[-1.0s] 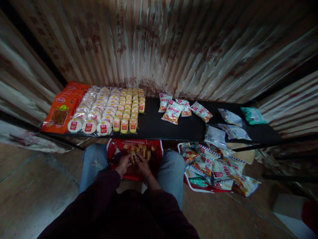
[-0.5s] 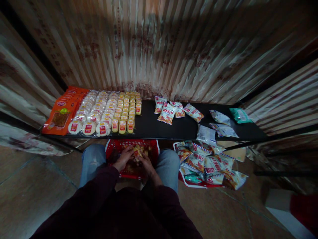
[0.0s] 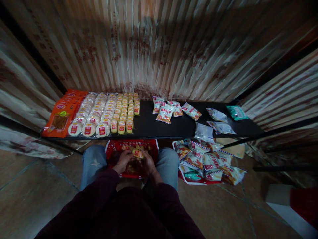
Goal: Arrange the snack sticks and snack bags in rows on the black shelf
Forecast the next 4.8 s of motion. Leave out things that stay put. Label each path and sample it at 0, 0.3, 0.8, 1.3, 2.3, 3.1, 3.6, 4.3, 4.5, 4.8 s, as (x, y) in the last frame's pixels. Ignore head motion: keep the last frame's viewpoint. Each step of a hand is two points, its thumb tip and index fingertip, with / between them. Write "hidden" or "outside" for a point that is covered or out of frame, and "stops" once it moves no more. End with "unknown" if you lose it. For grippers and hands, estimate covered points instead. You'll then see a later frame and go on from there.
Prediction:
yellow snack stick pack with red label: (137, 153) (138, 153) (141, 150) (142, 146) (143, 137) (142, 132) (144, 132) (143, 126) (142, 125) (142, 123)
left hand: (135, 153)/(133, 151) (139, 158)/(135, 152) (141, 157)/(140, 151) (142, 154)/(140, 146) (143, 143)/(142, 137) (143, 137)/(141, 132) unknown
right hand: (142, 151)/(141, 151) (142, 152)/(142, 152) (144, 152)/(144, 150) (146, 147)/(144, 147) (147, 141)/(146, 139) (148, 137)/(147, 134) (149, 136)/(146, 134) (144, 131)/(144, 128) (144, 130)/(143, 128) (144, 127)/(144, 126)

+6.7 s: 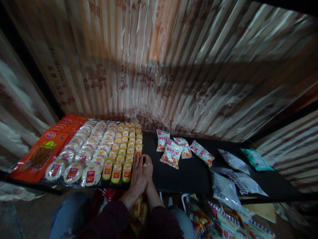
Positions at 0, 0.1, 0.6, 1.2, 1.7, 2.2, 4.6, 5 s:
left hand: (145, 164)/(142, 157) (145, 164)/(141, 157) (144, 165)/(141, 157) (146, 167)/(143, 159) (145, 168)/(143, 160) (144, 185)/(145, 175) (123, 228)/(130, 209) (122, 232)/(128, 214)
right hand: (142, 161)/(141, 158) (143, 161)/(141, 156) (143, 161)/(142, 153) (144, 164)/(141, 155) (145, 165)/(142, 156) (145, 179)/(140, 171) (134, 220)/(132, 213) (135, 222)/(133, 211)

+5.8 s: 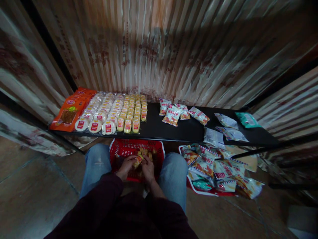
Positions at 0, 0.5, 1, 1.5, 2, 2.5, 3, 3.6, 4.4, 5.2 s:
yellow snack stick pack with red label: (138, 161) (139, 156) (141, 154) (144, 153) (147, 149) (146, 147) (146, 145) (147, 142) (145, 145) (147, 141)
left hand: (138, 159)/(138, 158) (137, 157)/(139, 153) (137, 150)/(137, 149) (142, 147)/(141, 146) (145, 146)/(144, 144) (145, 146)/(144, 144) (144, 144)/(142, 143) (147, 146)/(145, 141) unknown
right hand: (144, 160)/(141, 156) (147, 153)/(145, 151) (146, 154)/(146, 154) (150, 154)/(149, 156) (152, 152)/(152, 152) (152, 149)/(152, 148) (151, 146)/(151, 145) (151, 147)/(151, 145) (152, 148)/(151, 146) (151, 149)/(150, 143)

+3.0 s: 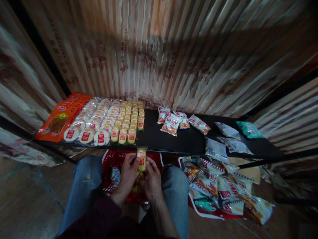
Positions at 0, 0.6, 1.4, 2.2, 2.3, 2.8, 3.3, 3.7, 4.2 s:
yellow snack stick pack with red label: (142, 159) (142, 156) (141, 159) (143, 155) (143, 153) (144, 151) (145, 149) (145, 142) (145, 134)
right hand: (147, 162)/(147, 159) (147, 163)/(147, 159) (148, 164)/(147, 160) (147, 166)/(145, 159) (147, 165)/(146, 157) (143, 161)/(145, 153) (147, 157)/(148, 149) (147, 149)/(147, 143) (146, 140)/(145, 137)

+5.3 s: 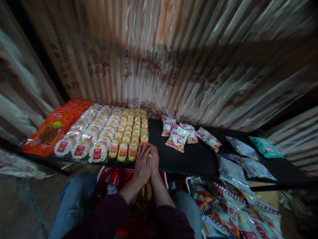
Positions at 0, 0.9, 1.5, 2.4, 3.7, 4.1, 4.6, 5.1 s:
left hand: (150, 155)/(151, 148) (149, 157)/(149, 148) (148, 158)/(148, 148) (147, 184)/(150, 173) (135, 202)/(139, 190) (138, 207)/(143, 194) (138, 204)/(140, 191) (138, 201)/(138, 187)
right hand: (148, 151)/(146, 145) (149, 152)/(146, 144) (148, 152)/(146, 145) (150, 174)/(146, 163) (140, 189)/(141, 184) (145, 191)/(145, 188) (146, 190)/(147, 186) (146, 194)/(145, 183)

